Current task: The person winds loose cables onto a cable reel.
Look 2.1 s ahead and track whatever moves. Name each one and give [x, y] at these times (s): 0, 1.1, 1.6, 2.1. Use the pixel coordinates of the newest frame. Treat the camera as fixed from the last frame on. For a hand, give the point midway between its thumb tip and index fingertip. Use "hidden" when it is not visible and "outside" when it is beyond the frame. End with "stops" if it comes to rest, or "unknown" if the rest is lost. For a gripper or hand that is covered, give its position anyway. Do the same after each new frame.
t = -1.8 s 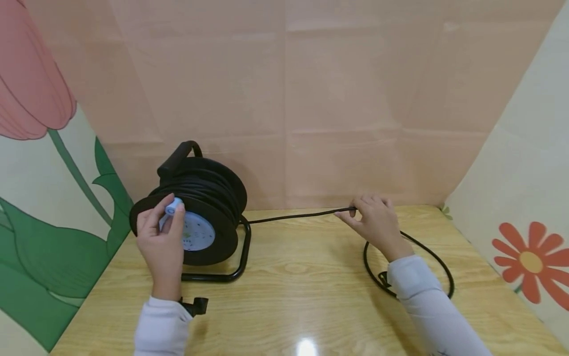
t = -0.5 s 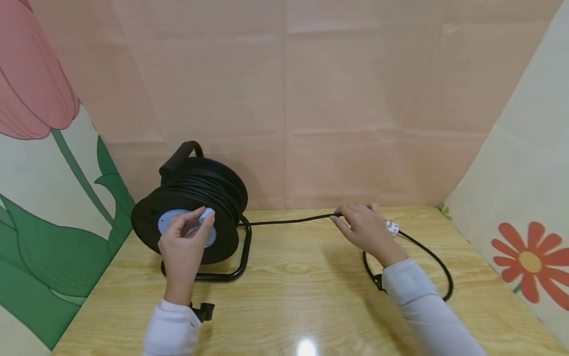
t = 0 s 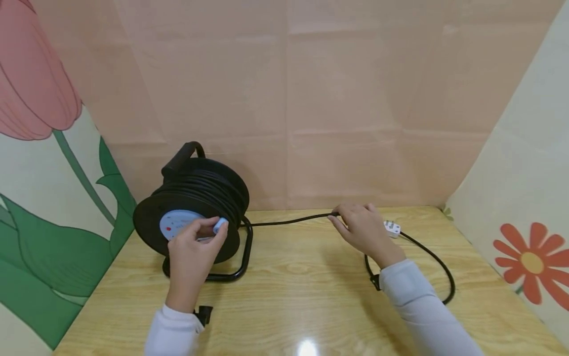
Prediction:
left hand: [239, 223] [247, 246] [243, 254] unknown

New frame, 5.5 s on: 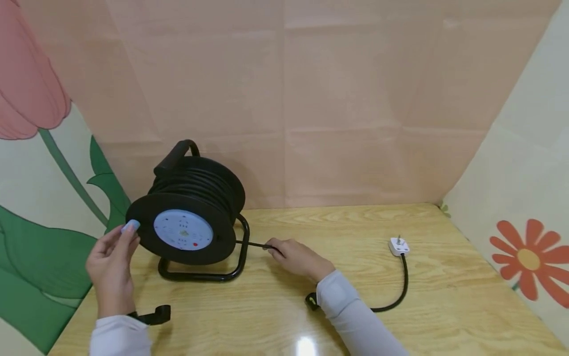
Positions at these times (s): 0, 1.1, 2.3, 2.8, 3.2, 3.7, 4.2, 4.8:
black cable with white plug: [372, 310] [335, 229] [325, 228] [317, 232] [310, 234] [306, 238] [302, 235] [300, 240]
left hand: [143, 227] [142, 224] [153, 212] [171, 210] [193, 211] [209, 216] [228, 224] [231, 228]
right hand: [281, 249] [334, 231] [348, 234] [338, 237] [330, 241] [333, 244] [340, 242] [346, 244]

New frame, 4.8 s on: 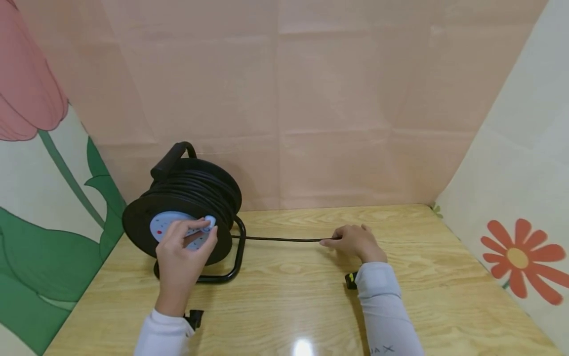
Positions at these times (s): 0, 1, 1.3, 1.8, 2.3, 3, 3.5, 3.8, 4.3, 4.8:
black cable with white plug: [296, 240] [290, 236] [287, 236] [281, 238] [276, 244] [269, 249] [264, 254] [261, 256] [258, 252] [251, 249]
left hand: [227, 229] [243, 249] [242, 255] [236, 258] [227, 265] [212, 266] [204, 265] [201, 263] [195, 261] [181, 255]
right hand: [342, 244] [342, 237] [334, 238] [324, 243] [310, 244] [298, 251] [288, 256] [284, 258] [290, 248] [313, 236]

